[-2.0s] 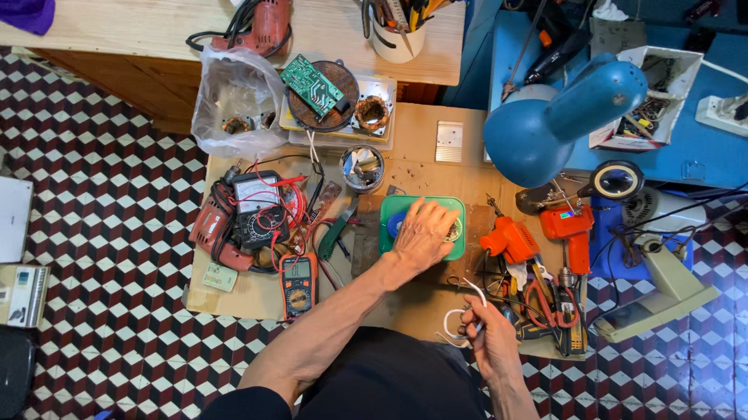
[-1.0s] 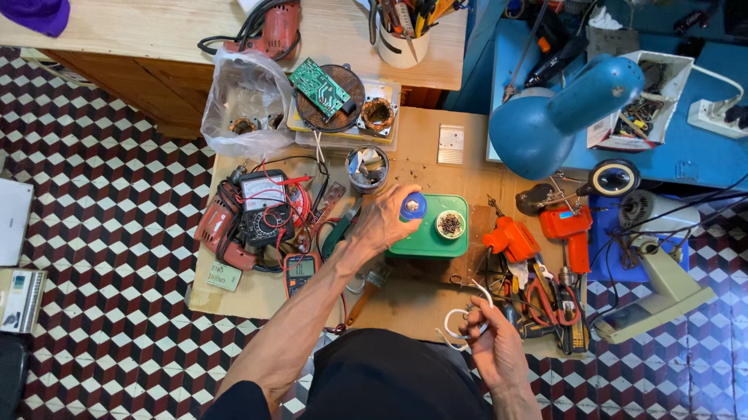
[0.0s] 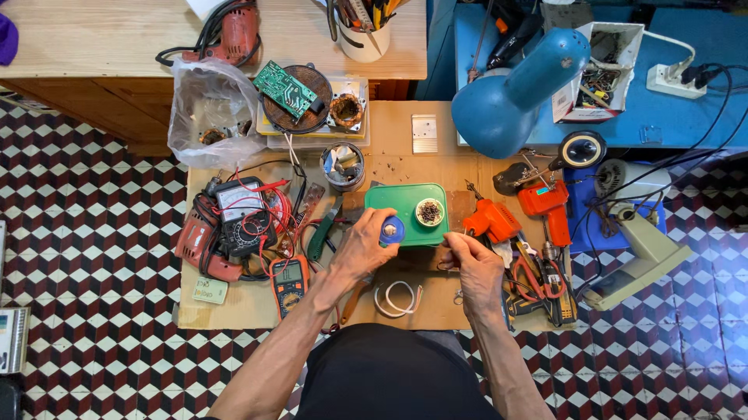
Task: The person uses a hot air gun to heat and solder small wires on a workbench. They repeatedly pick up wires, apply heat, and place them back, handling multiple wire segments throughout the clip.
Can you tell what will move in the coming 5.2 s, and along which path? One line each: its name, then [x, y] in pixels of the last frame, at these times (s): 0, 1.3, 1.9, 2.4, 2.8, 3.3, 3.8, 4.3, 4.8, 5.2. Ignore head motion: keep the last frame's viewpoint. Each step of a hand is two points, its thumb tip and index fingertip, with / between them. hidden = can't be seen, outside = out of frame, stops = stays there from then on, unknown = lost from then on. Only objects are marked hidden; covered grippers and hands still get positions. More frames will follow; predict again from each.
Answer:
orange soldering gun: [491, 220] [500, 225] [515, 283] [500, 287] [497, 288] [497, 287] [501, 280] stops
left hand: [394, 243]/[393, 212] [421, 214]/[421, 216] [424, 227]/[423, 232] [429, 225]/[425, 227] stops
right hand: [454, 239]/[445, 237] [490, 212]/[481, 214] [481, 297]/[485, 283] [474, 303]/[476, 288] [477, 307]/[466, 290] [484, 308]/[466, 290] [471, 300]/[468, 283] [470, 302]/[463, 286] [467, 298]/[467, 281] [467, 294]/[470, 278]

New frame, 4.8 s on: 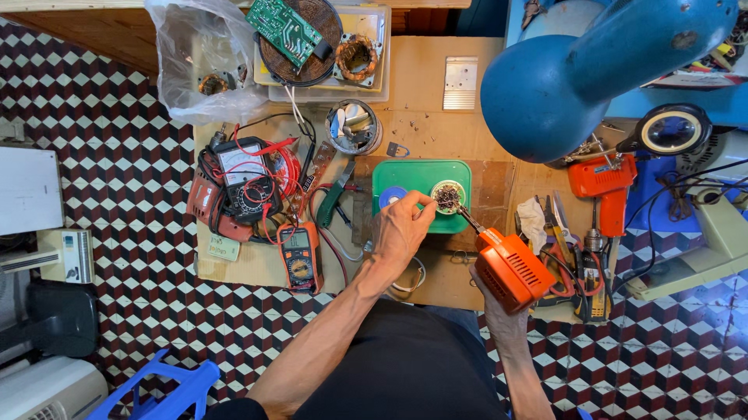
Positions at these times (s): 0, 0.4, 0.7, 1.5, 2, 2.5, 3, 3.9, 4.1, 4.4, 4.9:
orange soldering gun: [513, 271] [511, 270] [511, 271] [520, 281] [530, 277] [539, 275] [556, 290] [451, 286] [451, 283] [469, 288] [468, 296]
left hand: [433, 205]/[428, 208] [432, 206]/[428, 208] [433, 205]/[429, 207] [408, 201]/[410, 200] [395, 210]/[396, 207] [392, 211]/[393, 205] [393, 216]/[388, 206] [452, 290]/[442, 264] [450, 289]/[437, 261] [470, 296]/[453, 269] [464, 296]/[455, 280]
right hand: [471, 286]/[473, 269] [470, 283]/[477, 267] [470, 285]/[472, 267] [473, 286]/[482, 268] [490, 287]/[485, 273] [511, 281]/[498, 268] [498, 293]/[512, 281] [476, 327]/[490, 303] [604, 313]/[596, 305] [611, 266]/[611, 259] [519, 246]/[519, 243]

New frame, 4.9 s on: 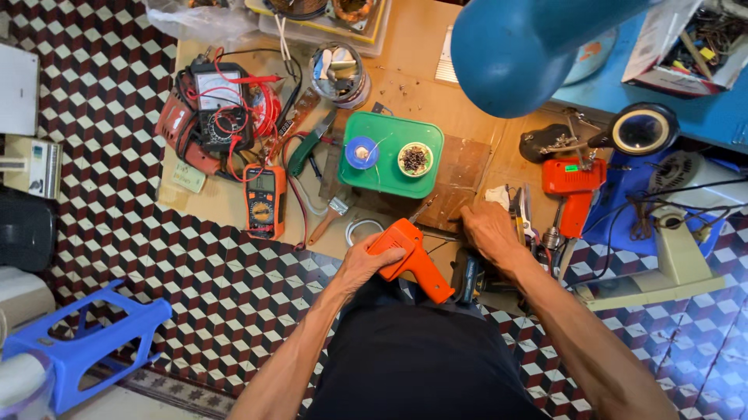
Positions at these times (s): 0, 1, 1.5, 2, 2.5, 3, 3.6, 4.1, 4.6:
orange soldering gun: [406, 253] [417, 244] stops
purple-handled file: hidden [609, 185] [481, 223] [465, 223] [467, 222] [461, 218] [455, 213] stops
left hand: [400, 250]/[398, 238] [415, 244]/[410, 225] [412, 245]/[408, 227] [415, 239]/[408, 225] stops
right hand: [470, 221]/[471, 218] [634, 168]/[642, 156] [484, 241]/[493, 225] [473, 238]/[474, 220] [476, 236]/[478, 219] [473, 228]/[469, 217] [464, 224]/[474, 226] [462, 223]/[473, 229] [459, 221]/[463, 219]

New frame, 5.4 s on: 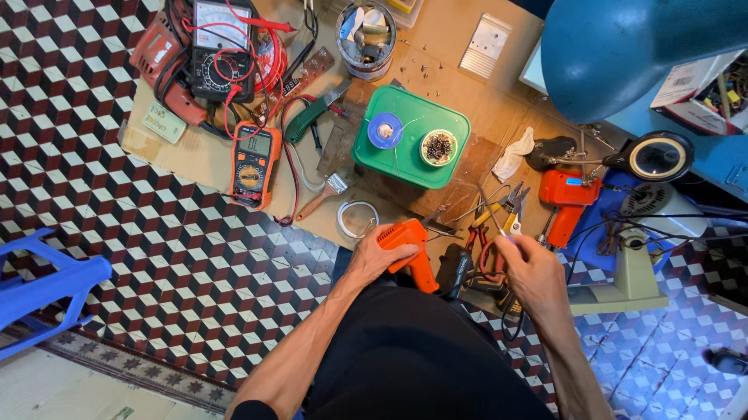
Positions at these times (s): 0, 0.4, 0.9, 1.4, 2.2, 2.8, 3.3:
orange soldering gun: [406, 245] [452, 256] [486, 300] [459, 270] [414, 255] stops
purple-handled file: [500, 229] [512, 264] [513, 259] [510, 252] [482, 248] [474, 248] [471, 245]
left hand: [414, 250]/[398, 229] [473, 281]/[444, 236] [476, 356]/[472, 261] [428, 284]/[432, 249] [390, 258]/[403, 232] [386, 261]/[387, 244] [386, 261]/[384, 246]
right hand: [500, 246]/[500, 254] [495, 261]/[485, 255] [500, 267]/[472, 255] [490, 253]/[479, 249] [487, 264]/[492, 252] [478, 259]/[481, 250] [476, 256]/[477, 248]

